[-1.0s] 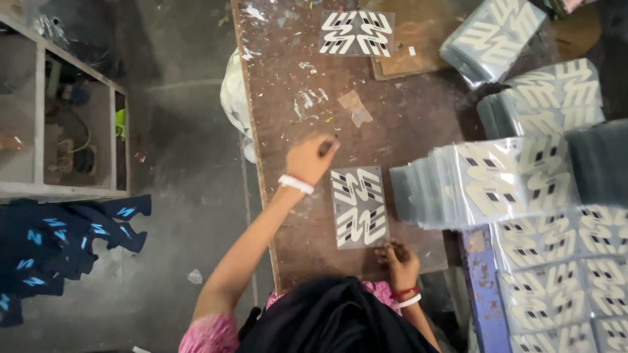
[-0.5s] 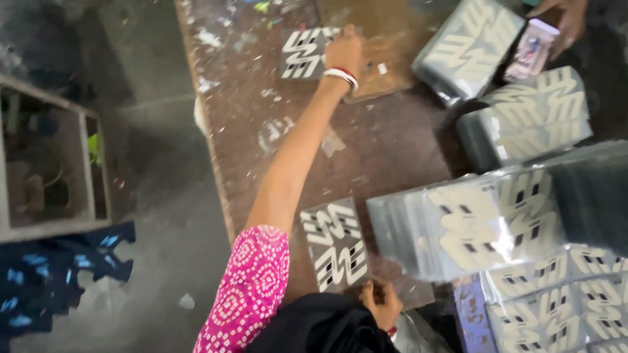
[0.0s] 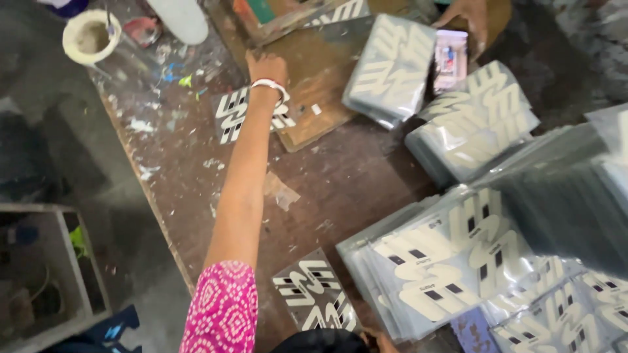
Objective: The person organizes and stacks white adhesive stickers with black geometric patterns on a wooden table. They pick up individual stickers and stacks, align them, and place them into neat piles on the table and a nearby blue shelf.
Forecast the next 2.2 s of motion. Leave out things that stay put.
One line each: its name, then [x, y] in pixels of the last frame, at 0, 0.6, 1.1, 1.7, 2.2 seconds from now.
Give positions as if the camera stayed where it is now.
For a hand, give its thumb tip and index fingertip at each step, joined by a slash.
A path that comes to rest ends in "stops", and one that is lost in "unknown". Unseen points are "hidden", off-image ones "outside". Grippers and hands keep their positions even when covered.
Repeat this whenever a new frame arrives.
white sticker sheet with black geometric pattern: [251, 112] [236, 135] [225, 262] [248, 281] [263, 289]
white sticker sheet with black geometric pattern: [315, 293] [316, 277] outside outside outside
left hand: [285, 81]/[279, 68] [203, 127]/[200, 121] [206, 309]/[210, 309] [254, 319]/[249, 321] [283, 318]/[274, 317]
right hand: [381, 338]/[385, 333] [361, 311]/[364, 300] outside outside outside

